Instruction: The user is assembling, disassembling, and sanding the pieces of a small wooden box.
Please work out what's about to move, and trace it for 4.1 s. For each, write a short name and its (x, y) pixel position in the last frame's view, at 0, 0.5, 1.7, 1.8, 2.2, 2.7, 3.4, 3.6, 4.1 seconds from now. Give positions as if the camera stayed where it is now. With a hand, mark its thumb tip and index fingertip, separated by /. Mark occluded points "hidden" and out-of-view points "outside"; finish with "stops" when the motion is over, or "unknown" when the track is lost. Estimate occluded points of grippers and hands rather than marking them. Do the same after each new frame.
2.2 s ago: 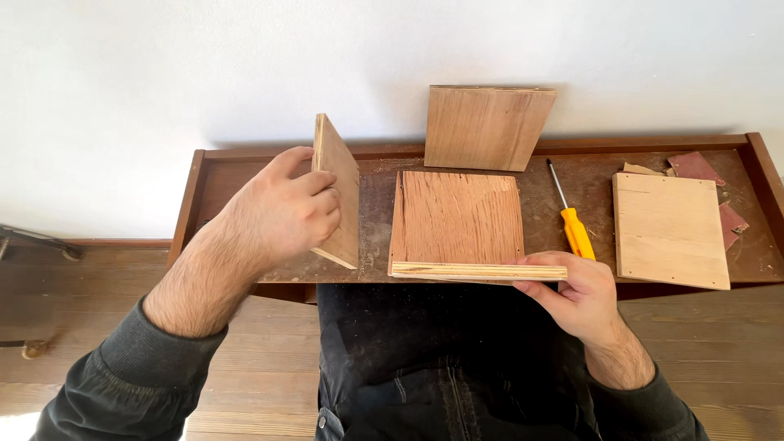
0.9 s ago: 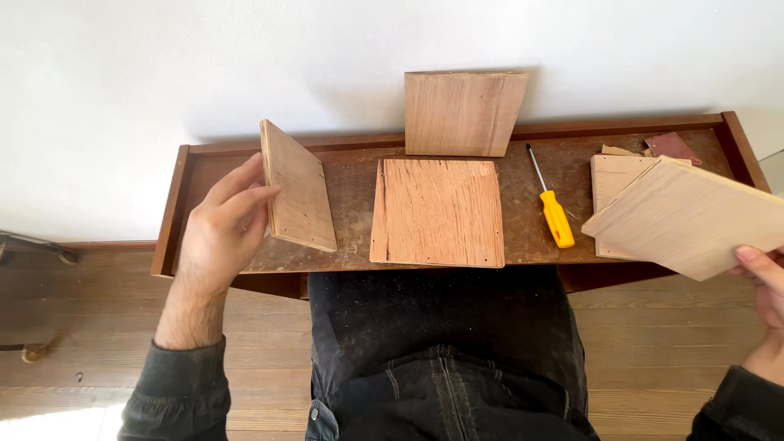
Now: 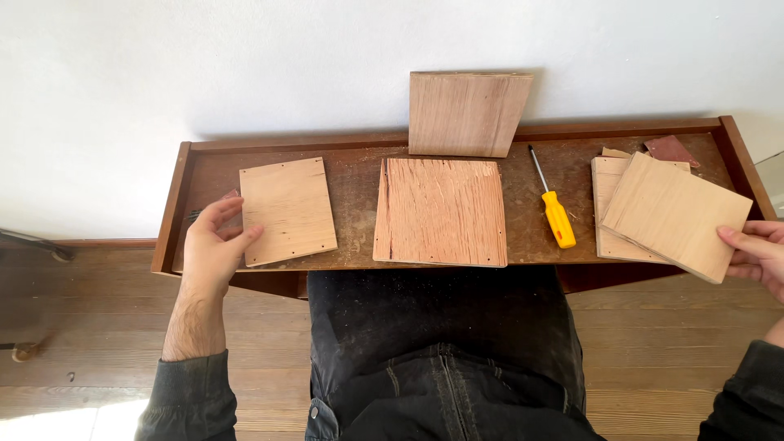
plywood panel with protruding screws: (440, 212) (440, 212) (440, 212) (440, 212) (440, 210) (441, 211) (441, 207) (437, 208) (429, 224)
left hand: (261, 228)/(244, 202) (272, 220)/(242, 198) (378, 219)/(384, 210) (378, 219)/(385, 210) (377, 220)/(382, 213) (368, 217)/(380, 205) (349, 203)/(357, 185) (374, 210)/(370, 182) (378, 210)/(377, 197)
right hand: (721, 231)/(712, 227) (701, 206)/(710, 210) (512, 228)/(504, 217) (511, 225)/(502, 215) (511, 227)/(503, 216) (513, 232)/(506, 217) (515, 227)/(521, 220) (513, 218)/(509, 216) (526, 217)/(524, 202)

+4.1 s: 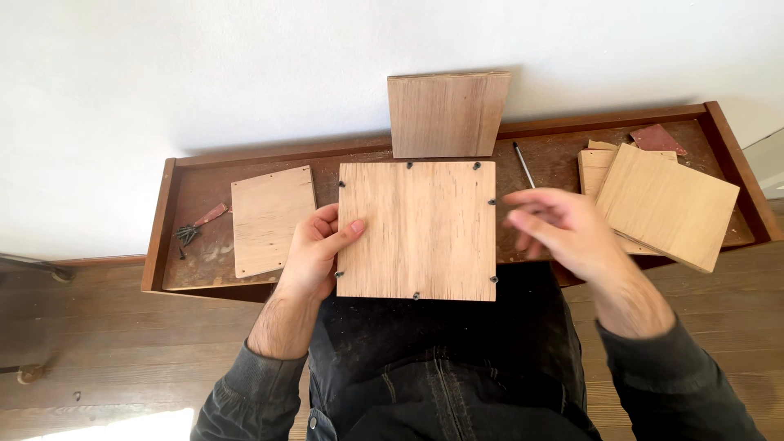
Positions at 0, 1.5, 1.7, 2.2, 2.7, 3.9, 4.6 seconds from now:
plain pale plywood panel: (666, 207) (661, 195) (658, 182) (472, 159) (476, 169) hidden hidden
plywood panel with protruding screws: (416, 230) (386, 243) (387, 243) (384, 256) (377, 232) (405, 215) (404, 216)
left hand: (364, 221)/(363, 207) (331, 238)/(335, 218) (329, 239)/(332, 218) (316, 241)/(319, 217) (308, 217)/(317, 201) (343, 203)/(347, 195) (343, 201)/(348, 193)
right hand: (512, 219)/(510, 204) (734, 230)/(715, 209) (734, 215)/(717, 195) (527, 177)/(522, 172) (454, 181)/(462, 193) (459, 172)/(458, 157) (451, 166)/(457, 148)

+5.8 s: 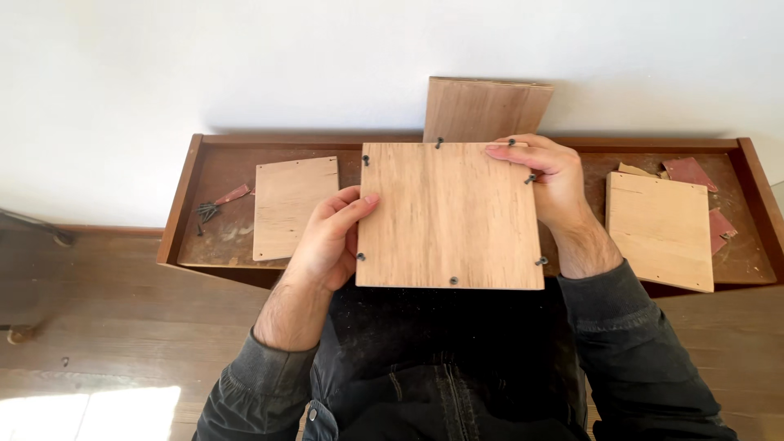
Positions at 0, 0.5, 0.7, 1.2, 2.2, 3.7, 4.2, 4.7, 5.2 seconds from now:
plywood panel with drilled holes: (295, 207) (295, 207) (295, 207) (298, 207) (297, 212) (354, 208) (319, 223) (321, 235) (312, 227)
plywood panel with protruding screws: (448, 216) (457, 212) (464, 209) (462, 208) (458, 203) (470, 196) stops
left hand: (373, 193)/(384, 190) (327, 204)/(370, 214) (285, 206)/(279, 217) (319, 235)/(254, 235) (311, 238)/(249, 248) (353, 251)/(340, 251) (312, 256)/(282, 259) (349, 301)/(276, 251) (316, 274)/(311, 261)
right hand: (488, 169)/(490, 154) (502, 166)/(502, 147) (507, 165)/(504, 146) (503, 168)/(504, 144) (504, 164)/(505, 142) (510, 160)/(513, 136) stops

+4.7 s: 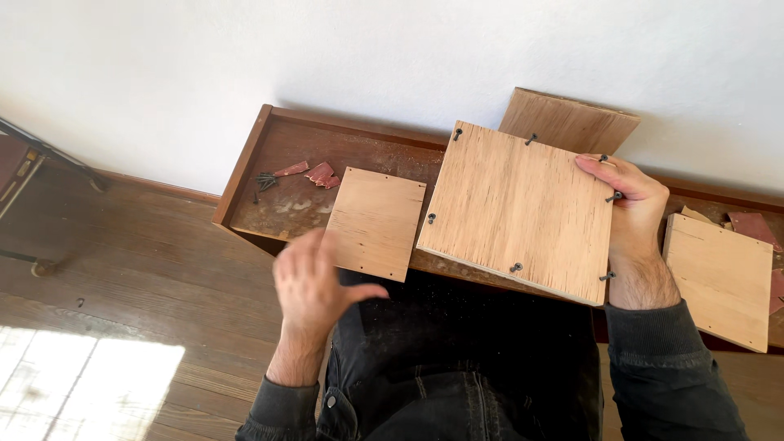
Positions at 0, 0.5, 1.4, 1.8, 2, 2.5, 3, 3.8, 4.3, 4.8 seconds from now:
plywood panel with drilled holes: (375, 223) (369, 213) (419, 243) (420, 250) (420, 251) (422, 250) (423, 251) (416, 254) (420, 251) hidden
left hand: (390, 293)/(329, 231) (367, 260)/(365, 246) (422, 255)/(410, 245) (426, 250)/(415, 240) (428, 248)/(416, 244) (427, 244)/(420, 231) (428, 244)/(422, 239) (448, 252)/(403, 214) (445, 260)/(460, 190) (462, 268)/(458, 189)
right hand: (572, 186)/(583, 161) (573, 186)/(584, 161) (574, 182)/(585, 160) (575, 182)/(584, 159) (574, 182)/(584, 160) (575, 180)/(583, 159) (574, 180)/(582, 158) (571, 181)/(581, 158) (573, 178)/(578, 156) (572, 180)/(612, 138)

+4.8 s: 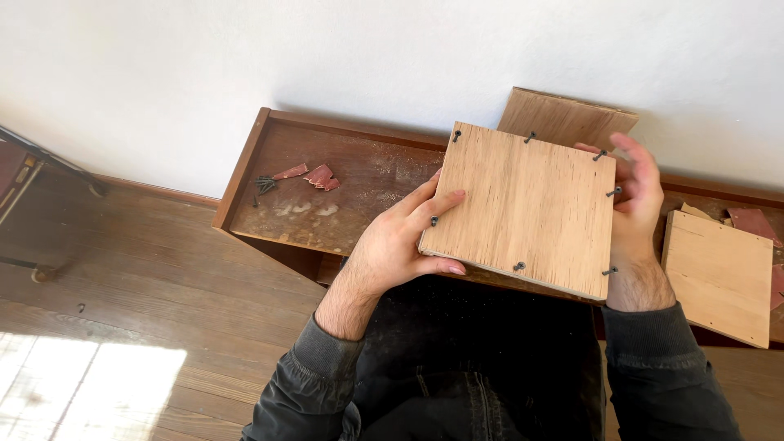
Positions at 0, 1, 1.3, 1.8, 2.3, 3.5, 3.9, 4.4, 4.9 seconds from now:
plywood panel with drilled holes: hidden hidden hidden hidden hidden (426, 179) (425, 178) (425, 169) (431, 162)
plywood panel with protruding screws: (522, 208) (519, 206) (522, 207) (519, 206) (520, 206) (542, 218) (548, 216) (545, 211) (543, 210)
left hand: (464, 272)/(459, 193) (461, 279)/(457, 196) (458, 278)/(454, 196) (445, 243)/(456, 192) (436, 233)/(446, 188) (456, 237)/(441, 188) (456, 240)/(439, 189) (470, 241)/(454, 192) (473, 244)/(473, 212)
right hand: (573, 182)/(613, 140) (561, 181)/(573, 164) (564, 181)/(581, 156) (571, 172)/(607, 124) (571, 173)/(583, 147) (609, 183)/(607, 165) (617, 171)/(614, 156) (615, 161)/(611, 149) (613, 156)/(608, 147)

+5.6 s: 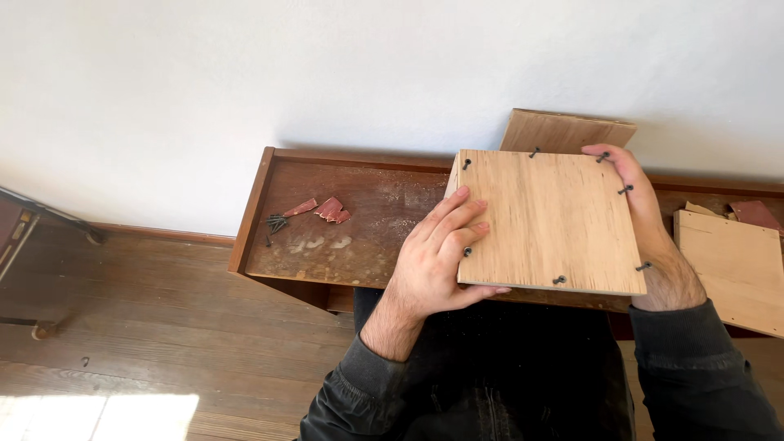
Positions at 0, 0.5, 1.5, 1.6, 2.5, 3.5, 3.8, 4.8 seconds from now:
plywood panel with dark grain streak: (568, 134) (568, 134) (599, 150) (623, 150) outside outside outside outside
right hand: (592, 149)/(581, 146) (603, 210)/(641, 142) (615, 174)/(630, 156) (642, 171)/(661, 151) outside outside outside outside

